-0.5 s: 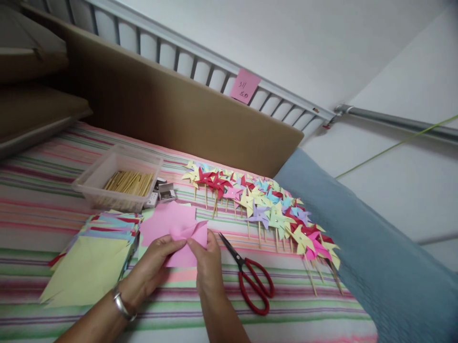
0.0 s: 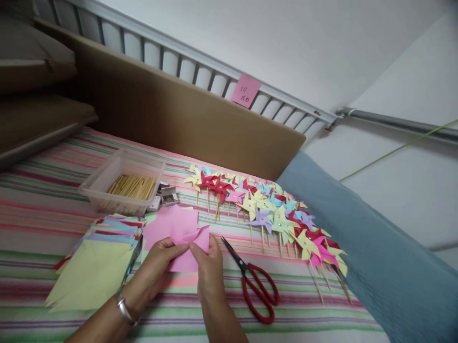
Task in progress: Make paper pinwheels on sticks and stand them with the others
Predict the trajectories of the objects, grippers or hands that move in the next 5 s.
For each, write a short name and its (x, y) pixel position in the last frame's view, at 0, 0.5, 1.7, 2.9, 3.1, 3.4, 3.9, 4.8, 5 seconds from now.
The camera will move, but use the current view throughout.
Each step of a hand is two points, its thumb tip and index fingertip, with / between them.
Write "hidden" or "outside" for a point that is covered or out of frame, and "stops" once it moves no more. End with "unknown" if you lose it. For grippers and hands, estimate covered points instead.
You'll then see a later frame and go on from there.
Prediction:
pink paper pinwheel: (189, 249) (173, 315) hidden hidden hidden hidden hidden hidden hidden
left hand: (193, 245)/(193, 243) (175, 323)/(177, 304) unknown
right hand: (191, 244)/(196, 231) (177, 295)/(182, 268) unknown

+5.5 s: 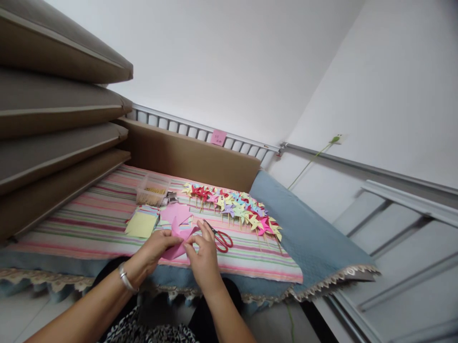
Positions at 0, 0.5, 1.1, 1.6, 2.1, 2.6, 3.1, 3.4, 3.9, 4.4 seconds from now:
pink paper pinwheel: (179, 241) (179, 243) (176, 231) (183, 236) (185, 237) (186, 237) (186, 237) (187, 238) (179, 227) (188, 238)
left hand: (188, 239)/(182, 242) (187, 240)/(186, 241) (177, 230)/(170, 236) (183, 233)/(181, 239) (185, 234)/(183, 241) (185, 235)/(184, 242) (186, 234)/(185, 243) (188, 235)/(188, 244) (181, 233)/(180, 235) (180, 239)/(181, 244)
right hand: (188, 245)/(185, 246) (189, 242)/(186, 245) (191, 243)/(188, 246) (189, 241)/(187, 241) (190, 242)/(188, 244) (188, 243)/(186, 242) (185, 242)/(183, 242) (186, 241)/(185, 241) (202, 237)/(202, 234) (188, 235)/(188, 231)

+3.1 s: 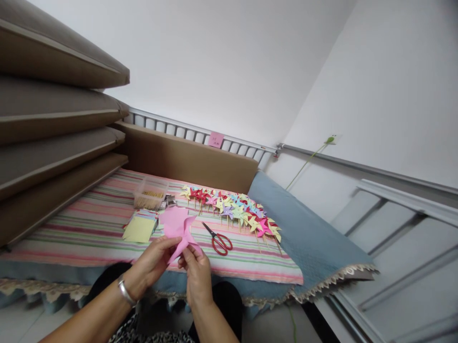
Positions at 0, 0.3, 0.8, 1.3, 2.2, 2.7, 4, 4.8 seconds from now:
pink paper pinwheel: (185, 241) (186, 242) (177, 231) (186, 241) (144, 210) (127, 198) (124, 187) (129, 187)
left hand: (184, 238)/(183, 247) (186, 239)/(187, 248) (180, 237)/(178, 239) (179, 243)/(179, 248) unknown
right hand: (184, 246)/(182, 246) (184, 245)/(184, 245) (201, 241)/(200, 237) (186, 239)/(186, 235) (192, 256)/(193, 257) (183, 235)/(182, 239) (168, 201)/(171, 200) (172, 199)/(175, 198)

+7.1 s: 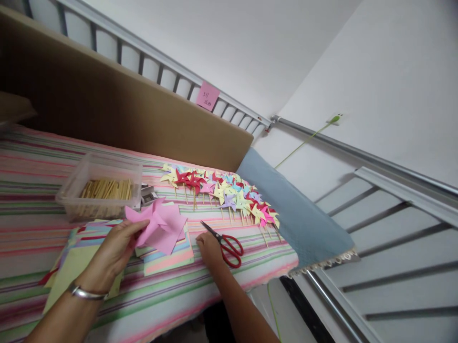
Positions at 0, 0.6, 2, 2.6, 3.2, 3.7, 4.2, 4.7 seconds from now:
pink paper pinwheel: (149, 222) (157, 226) (157, 229) (158, 232) (156, 236) (158, 236) (160, 234) (157, 228)
left hand: (151, 222)/(148, 224) (157, 224)/(156, 225) (162, 224)/(159, 228) (162, 228)/(162, 230) (162, 229)/(155, 235) unknown
right hand: (201, 241)/(198, 245) (172, 230)/(168, 232) (165, 229)/(163, 229) (163, 229)/(166, 231) (158, 231)/(163, 234) (162, 231)/(166, 233) (165, 228)/(168, 228) (170, 226)/(172, 214)

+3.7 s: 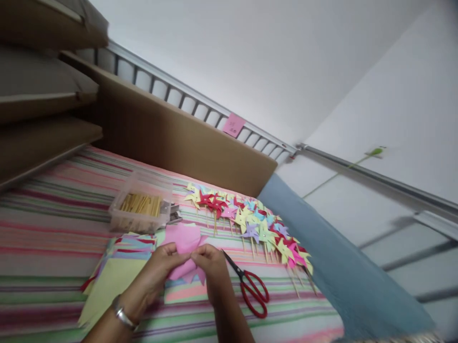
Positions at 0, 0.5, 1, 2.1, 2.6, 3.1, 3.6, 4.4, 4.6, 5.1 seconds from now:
pink paper pinwheel: (188, 260) (190, 257) (188, 250) (190, 254) (188, 255) (185, 255) (181, 246) (107, 217) (83, 208) (96, 210)
right hand: (192, 255)/(195, 258) (194, 253)/(196, 252) (200, 251)/(201, 238) (198, 248)/(192, 254) (197, 248)/(195, 248) (192, 255)/(186, 249) (202, 249)/(197, 241) (151, 208)/(145, 207) (134, 208)/(136, 206) (136, 192)/(138, 199)

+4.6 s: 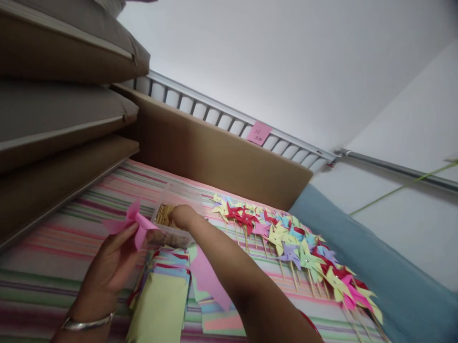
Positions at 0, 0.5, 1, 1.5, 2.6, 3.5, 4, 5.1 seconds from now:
pink paper pinwheel: (134, 223) (144, 225) (218, 265) (236, 280) (229, 273) stops
wooden stick: hidden hidden (230, 247) (246, 268) (238, 266) (242, 269) stops
left hand: (140, 227)/(138, 219) (151, 226)/(149, 219) (222, 266)/(219, 267) (236, 274)/(237, 277) (227, 265)/(229, 268) stops
right hand: (168, 219)/(169, 217) (172, 205)/(173, 212) (229, 248)/(223, 245) (250, 268)/(239, 263) (238, 265)/(231, 262) (238, 265)/(232, 263) (238, 266)/(233, 263) (235, 264)/(229, 260)

